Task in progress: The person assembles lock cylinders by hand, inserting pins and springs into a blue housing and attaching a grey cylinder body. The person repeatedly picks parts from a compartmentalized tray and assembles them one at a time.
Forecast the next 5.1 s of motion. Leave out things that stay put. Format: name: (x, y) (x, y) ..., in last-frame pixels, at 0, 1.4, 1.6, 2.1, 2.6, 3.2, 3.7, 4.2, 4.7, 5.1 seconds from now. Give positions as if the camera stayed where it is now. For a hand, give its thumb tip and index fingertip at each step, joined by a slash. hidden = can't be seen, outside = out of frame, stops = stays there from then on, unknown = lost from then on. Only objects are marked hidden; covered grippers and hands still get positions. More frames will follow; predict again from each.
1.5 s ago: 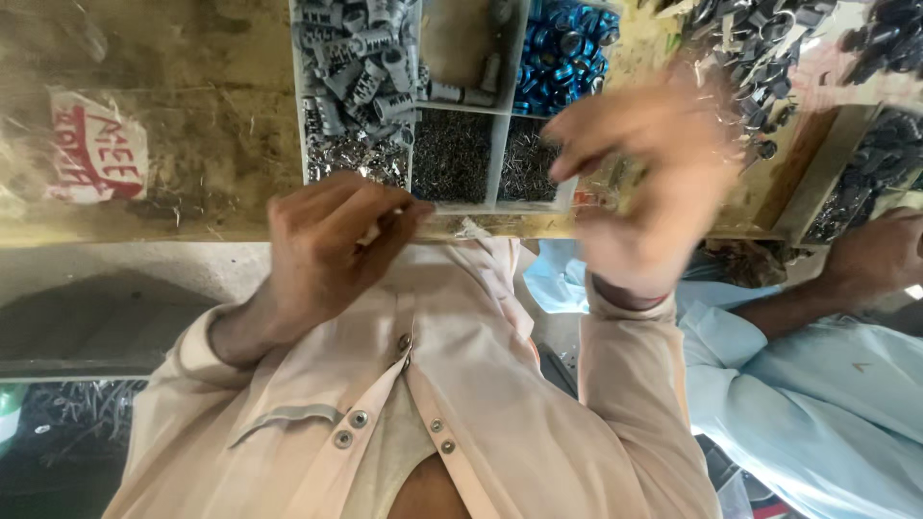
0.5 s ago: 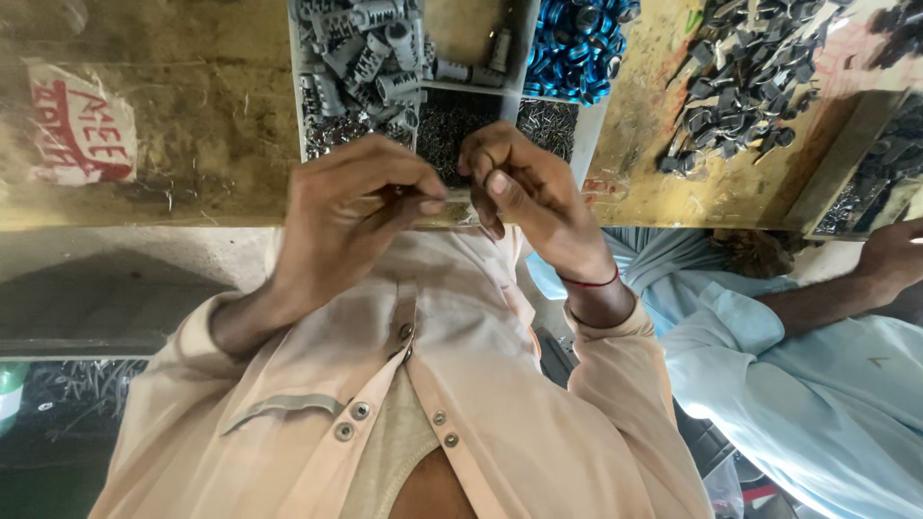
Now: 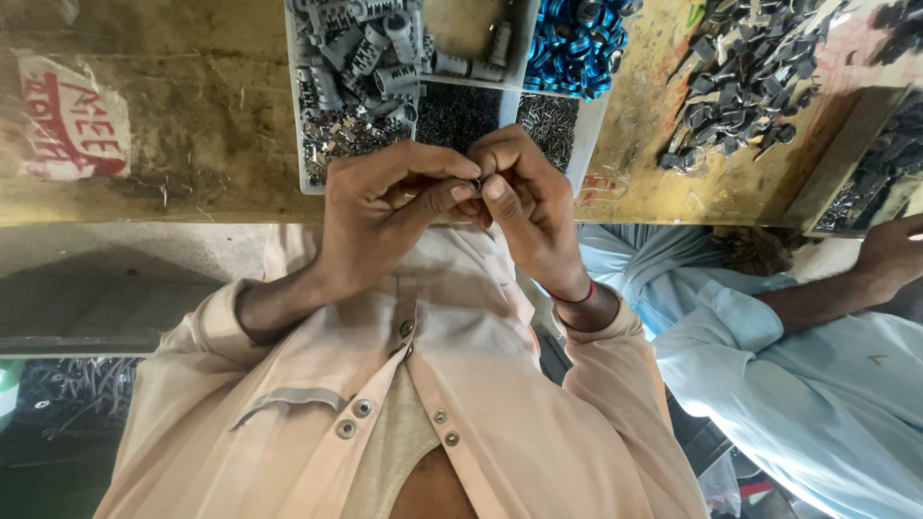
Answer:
grey lock cylinder body: (450, 65) (450, 65) (450, 65) (450, 65) (450, 65) (485, 132) (467, 176) (469, 169) (463, 184) (464, 193)
tiny metal lock plate: (476, 186) (478, 188) (469, 193) (458, 189) (447, 189) (451, 186) (452, 178) hidden hidden hidden
left hand: (461, 188)/(465, 160) (469, 188)/(473, 178) (456, 191)/(462, 178) (453, 188)/(459, 177) (442, 193)/(444, 187) (446, 190)/(451, 180) (450, 184)/(435, 179) (454, 183)/(450, 163) (442, 180)/(433, 177) (446, 194)/(424, 194)
right hand: (494, 179)/(482, 180) (489, 199)/(494, 185) (481, 198)/(487, 186) (475, 194)/(475, 174) (494, 68)/(496, 46) (476, 140)/(481, 96) (477, 176)/(467, 149) (477, 180)/(475, 152) (466, 193)/(477, 164) (468, 191)/(474, 168)

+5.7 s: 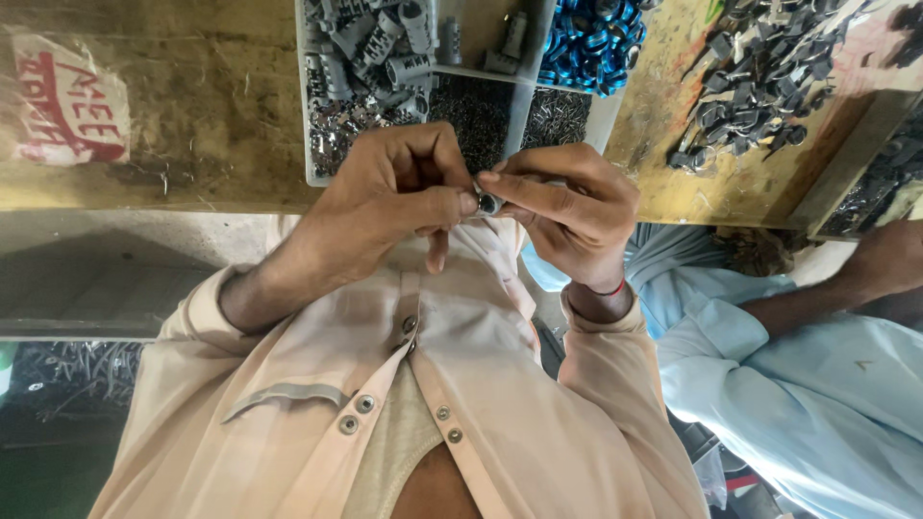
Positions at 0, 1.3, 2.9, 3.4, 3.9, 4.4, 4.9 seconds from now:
grey lock cylinder body: (487, 203) hidden (462, 192) hidden hidden hidden hidden
blue lock cap: hidden (689, 48) (472, 197) (490, 183) (533, 150) (581, 114) (635, 74)
black-headed keys on a ring: hidden hidden hidden hidden (487, 210) (561, 162) (633, 115)
left hand: (467, 199)/(455, 201) (476, 204)/(491, 183) (472, 215)/(488, 175) (479, 194)/(500, 157) (478, 217)/(489, 183) (387, 170)/(395, 141) (384, 175)/(374, 158)
right hand: (492, 197)/(496, 179) (672, 47)/(666, 39) outside (573, 172)/(579, 160) (494, 202)/(507, 169) (627, 108)/(671, 65) (457, 155)/(466, 141)

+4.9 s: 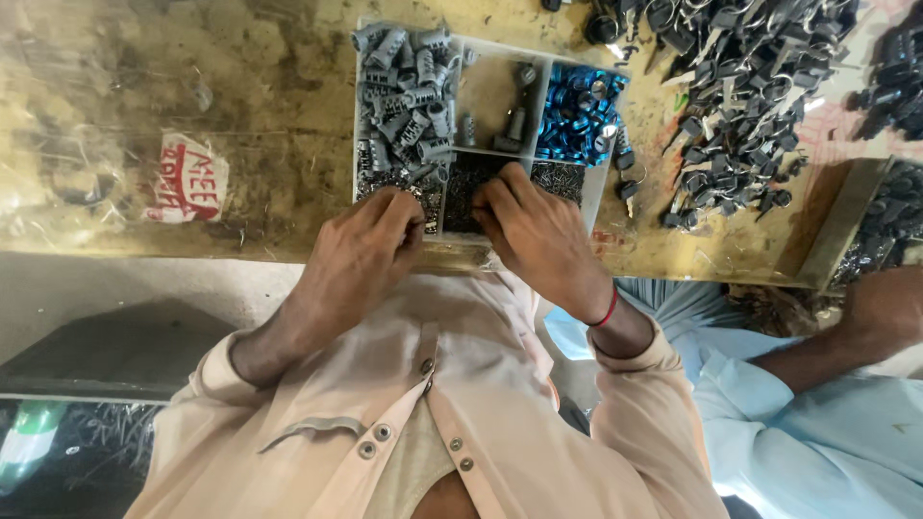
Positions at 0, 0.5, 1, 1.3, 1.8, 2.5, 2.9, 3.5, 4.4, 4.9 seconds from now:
grey lock cylinder body: (467, 130) (467, 130) (467, 130) (467, 130) (467, 130) (467, 130) (467, 130) (467, 130) (505, 231) (503, 234)
left hand: (416, 232)/(408, 218) (480, 235)/(478, 214) (481, 228)/(489, 207) (477, 231)/(481, 216) (475, 237)/(482, 225) (493, 234)/(501, 228) (492, 232)/(494, 217) (471, 241)/(478, 236) (483, 240)/(477, 239) (487, 234)/(474, 236)
right hand: (477, 216)/(484, 205) (513, 225)/(508, 224) (503, 225)/(505, 220) (492, 228)/(520, 195) (554, 221)/(559, 216) (514, 244)/(525, 236) (507, 240)/(523, 232) (514, 199)/(510, 184) (519, 228)/(511, 208) (514, 230)/(505, 212)

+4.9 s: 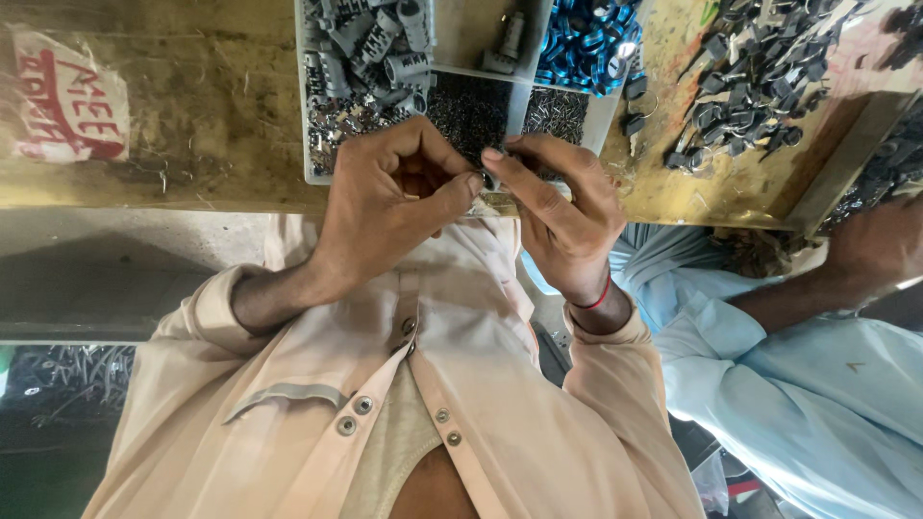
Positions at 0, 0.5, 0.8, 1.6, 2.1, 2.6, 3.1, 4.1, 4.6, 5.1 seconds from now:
grey lock cylinder body: (490, 180) (500, 193) (499, 200) (471, 198) (484, 188) (498, 178) (462, 198) (482, 190) stops
blue lock cap: (636, 75) (636, 75) (636, 75) (636, 75) (636, 75) (636, 75) (636, 75) (623, 94) (527, 131) (530, 133)
blue lock cap: hidden hidden hidden hidden (599, 76) (507, 179) (478, 200) (500, 194) stops
black-headed keys on a ring: (633, 117) (633, 117) (633, 117) (633, 117) (633, 117) (633, 117) (633, 117) (637, 133) (543, 176) (539, 175)
left hand: (472, 182)/(456, 183) (481, 192)/(460, 193) (476, 197)/(457, 194) (461, 198)/(468, 189) (471, 220)/(492, 194) (477, 204)/(484, 200) (472, 211)/(485, 175) (482, 198)/(511, 168) (501, 207)/(513, 175) (488, 211)/(497, 180)
right hand: (504, 176)/(496, 157) (511, 186)/(511, 172) (503, 190)/(510, 177) (583, 54)/(609, 33) (607, 88)/(600, 73) (521, 189)/(528, 166) (537, 168)/(542, 148) (632, 136)/(658, 121) (536, 193)/(591, 188) (529, 210)/(581, 183)

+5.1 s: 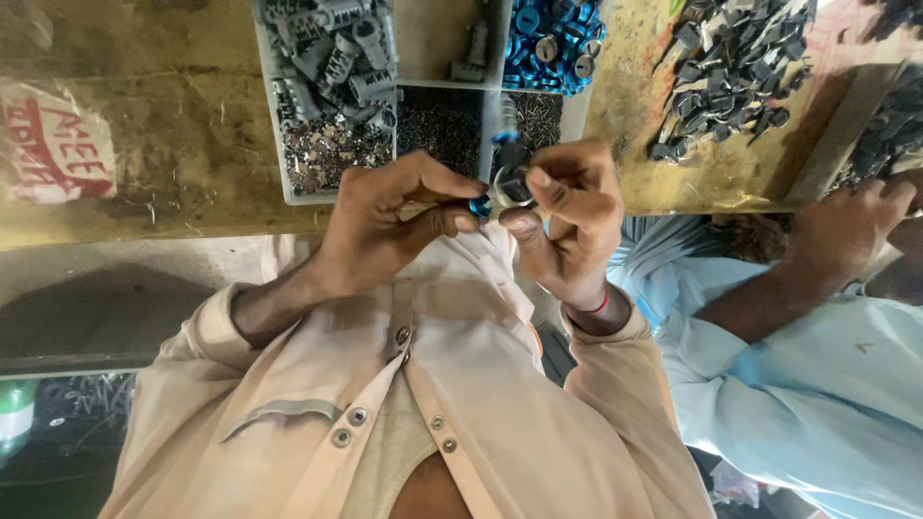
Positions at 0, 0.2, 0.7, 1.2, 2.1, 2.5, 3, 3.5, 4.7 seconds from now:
blue lock cap: (505, 138) (508, 153) (479, 154) (476, 145) hidden hidden hidden hidden hidden
black-headed keys on a ring: (512, 180) (510, 194) (496, 189) (498, 192) (531, 179) hidden hidden hidden hidden
tiny metal lock plate: hidden hidden hidden hidden hidden hidden hidden (373, 176) (456, 192)
left hand: (468, 219)/(474, 187) (458, 212)/(460, 177) (458, 217)/(465, 189) (458, 209)/(463, 179) (456, 244)/(444, 230) (350, 180)/(359, 154) (364, 186)/(357, 172) (363, 176)/(350, 165) (440, 193)/(447, 162)
right hand: (508, 215)/(556, 185) (508, 212)/(557, 187) (496, 207)/(525, 179) (459, 216)/(508, 194) (575, 216)/(608, 119) (451, 155)/(461, 134) (453, 158)/(456, 147) (469, 156)/(469, 153) (471, 189)/(470, 187)

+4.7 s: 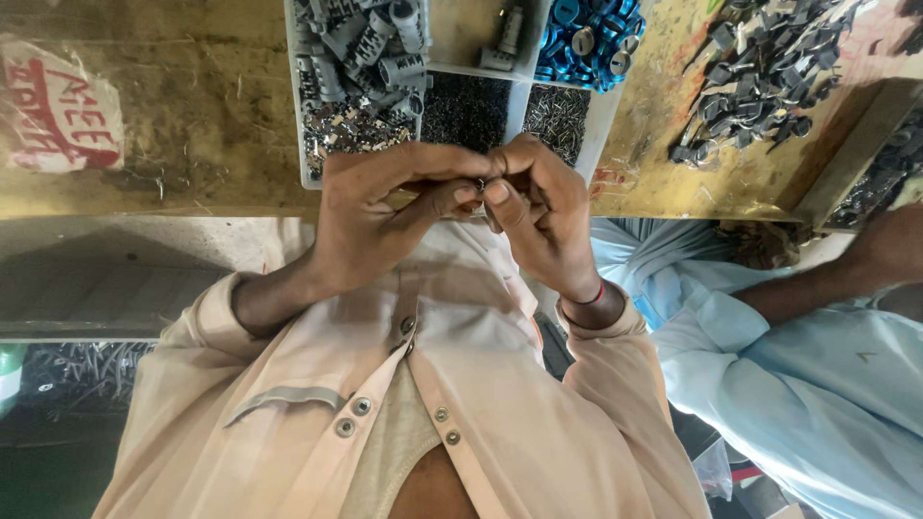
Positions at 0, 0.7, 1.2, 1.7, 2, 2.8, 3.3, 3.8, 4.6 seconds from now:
tiny metal lock plate: (480, 187) (469, 175) (471, 180) (460, 193) (254, 92) hidden hidden hidden hidden
tiny metal lock plate: hidden hidden hidden hidden hidden hidden (456, 195) (490, 201) (472, 199)
left hand: (464, 187)/(475, 157) (453, 185)/(459, 146) (453, 189)/(461, 157) (423, 198)/(425, 183) (235, 90)/(238, 76) (376, 178)/(369, 140) (431, 195)/(431, 174) (472, 204)/(480, 182) (459, 202)/(462, 181)
right hand: (496, 185)/(493, 182) (504, 168)/(494, 164) (505, 150)/(496, 144) (498, 155)/(494, 151) (504, 149)/(498, 145) (497, 158)/(495, 154) (497, 180)/(484, 180) (510, 193)/(495, 194) (483, 192)/(497, 158)

